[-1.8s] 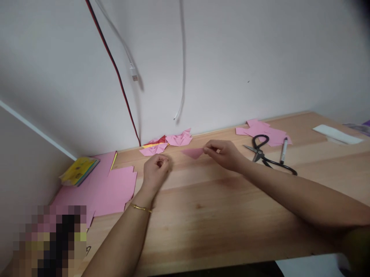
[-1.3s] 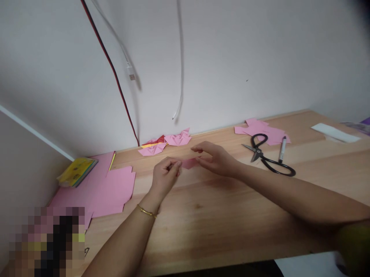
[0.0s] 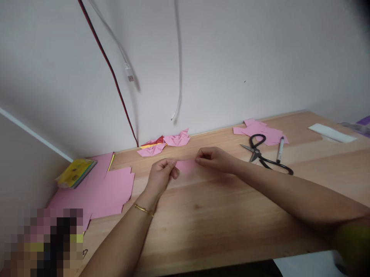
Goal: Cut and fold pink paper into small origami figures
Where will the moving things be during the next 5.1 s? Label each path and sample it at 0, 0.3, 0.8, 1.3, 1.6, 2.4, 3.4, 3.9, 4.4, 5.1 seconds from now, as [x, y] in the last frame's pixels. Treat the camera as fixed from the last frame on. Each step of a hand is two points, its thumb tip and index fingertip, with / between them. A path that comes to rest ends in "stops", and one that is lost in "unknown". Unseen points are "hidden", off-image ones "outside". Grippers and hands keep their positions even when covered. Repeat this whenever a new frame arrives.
small folded pink paper: [185, 166] [185, 163] [184, 161] [185, 162] [185, 163] [193, 167] stops
left hand: [176, 161]/[176, 169] [172, 157]/[176, 168] [178, 162]/[178, 167] [183, 165]/[179, 170] [182, 163]/[180, 171] [193, 184]/[195, 171] [195, 190]/[197, 176] stops
right hand: [198, 161]/[200, 164] [197, 160]/[201, 163] [198, 156]/[195, 158] [197, 159]/[198, 162] [196, 159]/[196, 159] [199, 163]/[193, 163] [201, 156]/[203, 152] stops

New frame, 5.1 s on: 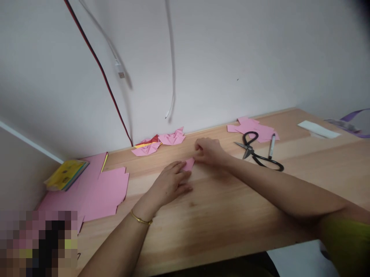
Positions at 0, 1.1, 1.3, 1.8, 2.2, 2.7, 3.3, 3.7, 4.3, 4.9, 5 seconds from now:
left hand: [191, 189]/[192, 176] [190, 187]/[190, 174] [186, 181]/[185, 173] [185, 168]/[190, 162] [182, 167]/[187, 163] [168, 174]/[174, 168] [188, 175]/[192, 168] [187, 176]/[190, 168] [184, 175]/[187, 170] [180, 178]/[184, 173] [180, 179]/[184, 172]
right hand: [196, 157]/[198, 151] [194, 160]/[194, 162] [195, 160]/[195, 161] [196, 161]/[196, 162] [196, 160]/[197, 163] [197, 161]/[198, 163] [190, 161]/[189, 162] [199, 159]/[202, 162] [199, 158]/[198, 160] [195, 168]/[191, 168] [194, 169]/[188, 169]

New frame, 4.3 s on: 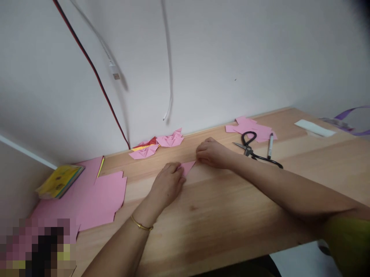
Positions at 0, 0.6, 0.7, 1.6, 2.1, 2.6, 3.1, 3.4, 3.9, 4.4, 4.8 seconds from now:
left hand: [184, 178]/[186, 173] [180, 181]/[183, 176] [180, 182]/[183, 175] [182, 179]/[181, 174] [182, 181]/[178, 173] [196, 192]/[192, 166] [196, 199]/[190, 167] [195, 200]/[188, 167] [190, 197]/[183, 170] [180, 176]/[177, 165] [174, 167]/[174, 163]
right hand: [198, 160]/[197, 162] [194, 170]/[191, 170] [194, 171]/[188, 171] [195, 176]/[189, 176] [195, 177]/[189, 176] [195, 177]/[189, 175] [195, 164]/[192, 165] [195, 167]/[190, 167] [191, 166]/[193, 161] [192, 165]/[194, 162] [190, 162]/[186, 159]

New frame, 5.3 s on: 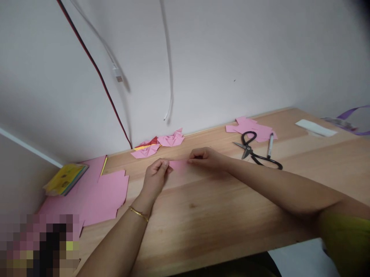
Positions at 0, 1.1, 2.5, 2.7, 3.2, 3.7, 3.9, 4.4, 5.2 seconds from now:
small folded pink paper: [177, 165] [177, 163] [181, 172] [179, 170] [174, 165] [173, 168] stops
left hand: [168, 161]/[171, 169] [170, 163]/[170, 167] [180, 168]/[179, 175] [169, 160]/[177, 165] [177, 165]/[176, 159] [179, 168]/[179, 161] [179, 168]/[180, 161] [176, 165]/[182, 165] [179, 167]/[184, 166]
right hand: [189, 162]/[192, 165] [185, 162]/[181, 159] [185, 172]/[188, 172] [184, 166]/[184, 166] [183, 163]/[183, 159] [185, 171]/[185, 174] [183, 173]/[185, 170] [184, 168]/[189, 169] [185, 168]/[190, 170]

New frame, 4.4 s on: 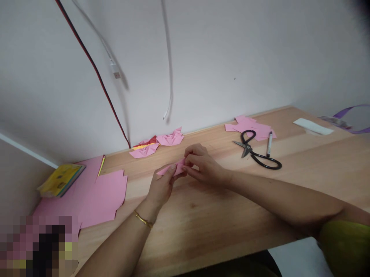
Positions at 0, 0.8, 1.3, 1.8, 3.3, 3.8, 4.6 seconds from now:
left hand: [176, 165]/[183, 165] [179, 167]/[184, 166] [177, 165]/[182, 164] [180, 168]/[185, 164] [187, 174]/[185, 171] [187, 173]/[185, 170] [180, 167]/[181, 171]

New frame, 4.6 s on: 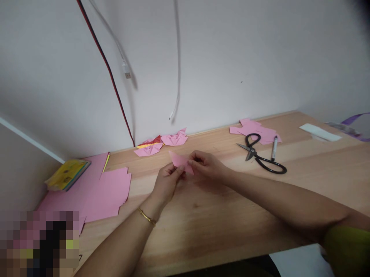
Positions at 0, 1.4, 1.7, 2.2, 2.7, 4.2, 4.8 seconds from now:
small folded pink paper: [181, 162] [192, 167] stops
left hand: [185, 167]/[185, 170] [191, 181]/[196, 180] [191, 181]/[196, 179] [191, 181]/[198, 177] [191, 182]/[190, 186] [190, 180]/[192, 181] [185, 182]/[188, 181]
right hand: [190, 162]/[192, 165] [199, 172]/[198, 173] [202, 172]/[202, 172] [202, 171]/[201, 172] [204, 171]/[203, 171] stops

